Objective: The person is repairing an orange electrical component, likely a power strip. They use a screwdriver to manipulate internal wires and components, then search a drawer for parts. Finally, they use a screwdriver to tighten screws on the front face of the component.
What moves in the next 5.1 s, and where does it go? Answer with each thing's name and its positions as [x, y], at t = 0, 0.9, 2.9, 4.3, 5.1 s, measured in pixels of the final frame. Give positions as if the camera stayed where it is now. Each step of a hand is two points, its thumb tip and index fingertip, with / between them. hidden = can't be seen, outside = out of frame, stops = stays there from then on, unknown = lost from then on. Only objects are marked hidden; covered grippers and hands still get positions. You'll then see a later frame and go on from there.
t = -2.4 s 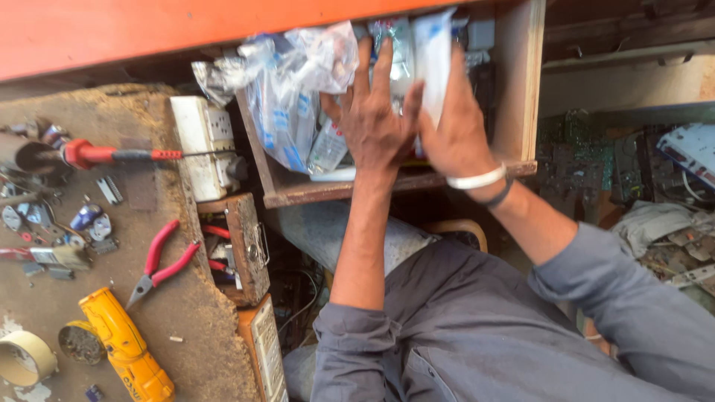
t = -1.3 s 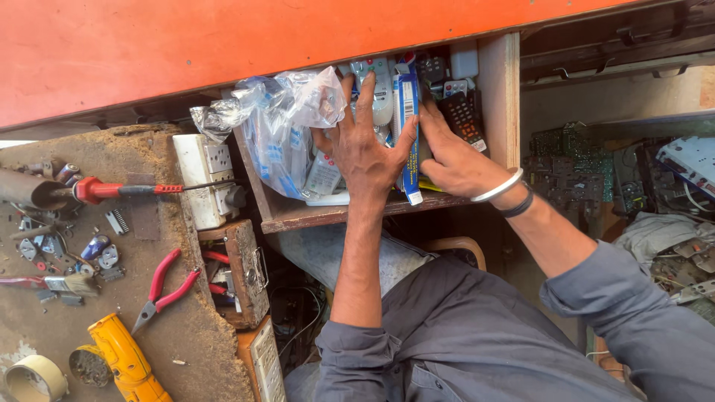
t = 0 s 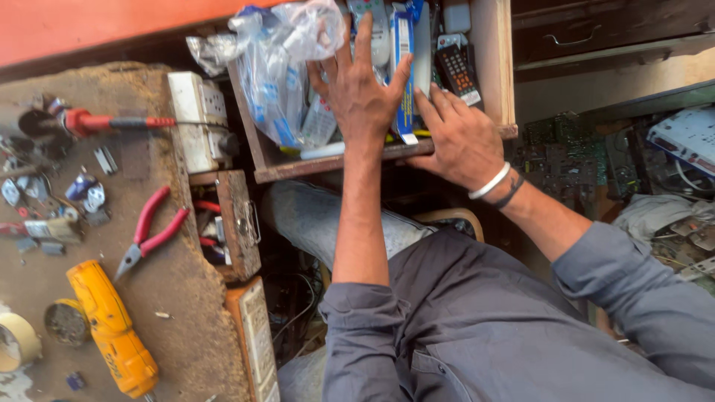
long blue and white box: [403, 73] [395, 98] [395, 98] hidden hidden
white remote in plastic wrap: [320, 121] [331, 94] hidden hidden hidden
wooden drawer: [374, 89] [377, 85] [389, 94] hidden hidden
left hand: [411, 59]/[364, 16] [355, 141]/[316, 117] unknown
right hand: [407, 163]/[419, 86] [401, 169]/[408, 89] [421, 85]/[412, 41] unknown

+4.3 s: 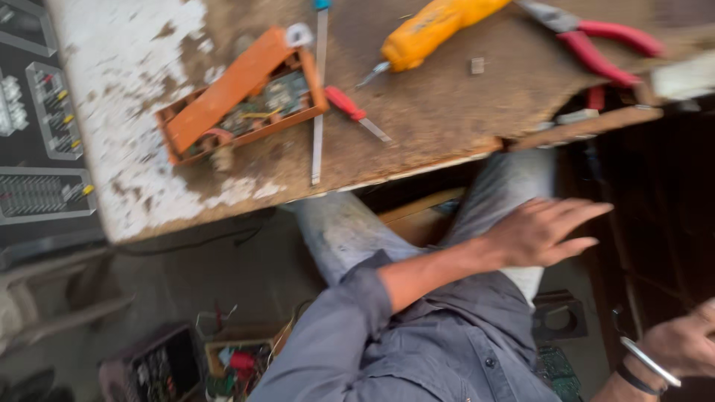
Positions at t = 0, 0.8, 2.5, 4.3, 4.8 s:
orange power strip with white sockets: [246, 109] [270, 106] [363, 157] [368, 155] [358, 151]
flat orange back cover: [229, 89] [298, 92] [400, 137] [401, 158] [397, 145]
left hand: [594, 250]/[611, 208] [203, 168]/[126, 105] [303, 208]/[259, 156] [288, 196]/[271, 159] [270, 181]/[269, 153]

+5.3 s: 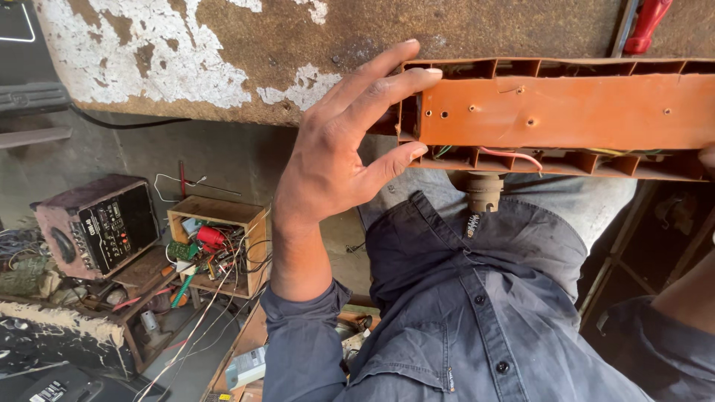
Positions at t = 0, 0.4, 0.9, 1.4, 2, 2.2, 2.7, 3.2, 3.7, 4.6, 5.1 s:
orange power strip with white sockets: [564, 121] [577, 119] [572, 119] [565, 127] [563, 120] [573, 122] [459, 75] [495, 46] [505, 30] outside outside
flat orange back cover: [570, 112] [583, 111] [590, 104] [596, 96] [590, 97] [594, 96] hidden hidden hidden hidden hidden
small red screwdriver: [646, 25] [646, 25] [646, 25] [646, 25] [646, 25] [646, 25] [646, 25] [646, 25] outside outside outside
left hand: [422, 150]/[421, 85] [418, 149]/[423, 84] [426, 145]/[419, 73] [431, 164]/[418, 77] [441, 176]/[427, 75] [442, 183]/[421, 77] [301, 187]/[345, 136] [383, 160]/[475, 157] [437, 181]/[440, 174] [563, 125]/[527, 44] [649, 196]/[634, 66]

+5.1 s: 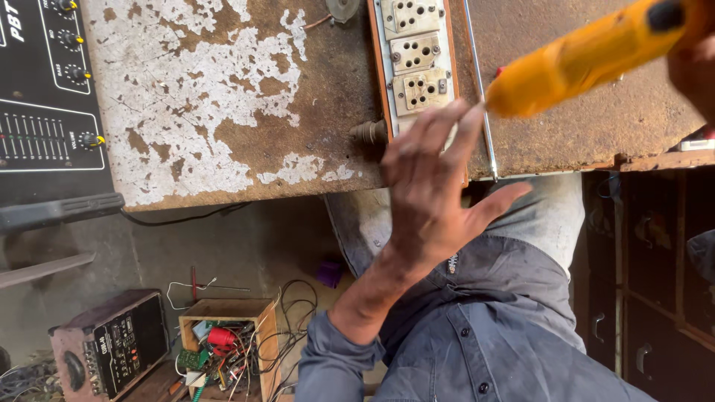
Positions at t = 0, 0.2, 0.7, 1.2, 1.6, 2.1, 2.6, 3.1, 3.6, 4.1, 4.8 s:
yellow electric screwdriver: [592, 56] [560, 116] [651, 4] outside stops
small red screwdriver: [538, 69] [538, 69] [538, 69] [538, 69] [563, 39] [546, 53] [518, 98] [493, 121] [508, 134] hidden hidden
left hand: [528, 184]/[462, 107] [519, 170]/[476, 99] [483, 175]/[465, 108] [485, 170]/[463, 107] [490, 170]/[460, 110] [491, 165]/[460, 107] [489, 164]/[457, 106] [481, 165]/[458, 106] [469, 151]/[463, 144] [476, 162]/[452, 134] [473, 160]/[452, 140]
right hand: [611, 82]/[643, 39] [595, 106]/[624, 58] [657, 49]/outside [631, 62]/[673, 6] [568, 60]/[572, 35] [554, 75]/[565, 54] [492, 130]/[494, 109] [482, 139]/[492, 124] [472, 159]/[476, 124] [477, 143]/[472, 155] [516, 114]/[495, 150]

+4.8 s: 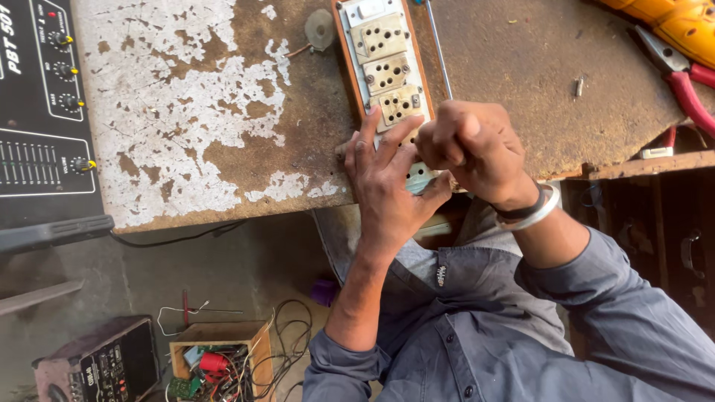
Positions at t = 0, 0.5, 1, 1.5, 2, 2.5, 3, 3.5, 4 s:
orange power strip with white sockets: [391, 92] [391, 91] [391, 89] [389, 88] [394, 86] [388, 75] [390, 36] [389, 30] [387, 31]
small red screwdriver: hidden hidden [442, 142] [458, 143] [464, 141] hidden hidden hidden hidden
left hand: [447, 175]/[426, 157] [446, 173]/[427, 156] [445, 171]/[431, 157] [449, 176]/[427, 155] [448, 171]/[433, 141] [444, 167]/[428, 135] [443, 105]/[427, 95] [445, 102]/[430, 100] [446, 108]/[428, 101]
right hand: [475, 131]/[463, 164] [463, 120]/[446, 154] [472, 115]/[442, 140] [484, 139]/[455, 151] [482, 149]/[454, 152] [440, 124]/[440, 158] [433, 82]/[489, 81] [454, 63]/[512, 70] [448, 76]/[440, 60]

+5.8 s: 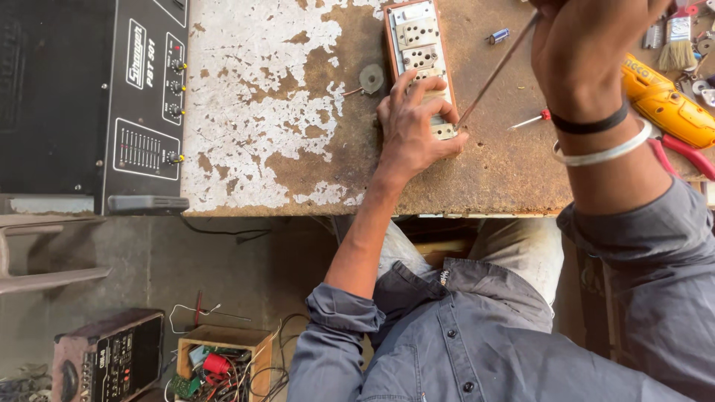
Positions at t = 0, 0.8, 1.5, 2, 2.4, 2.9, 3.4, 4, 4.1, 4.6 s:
long blue-handled screwdriver: hidden [547, 16] [518, 23] [513, 15] [508, 17] [489, 36] [492, 34] [497, 38] [500, 31] [508, 32]

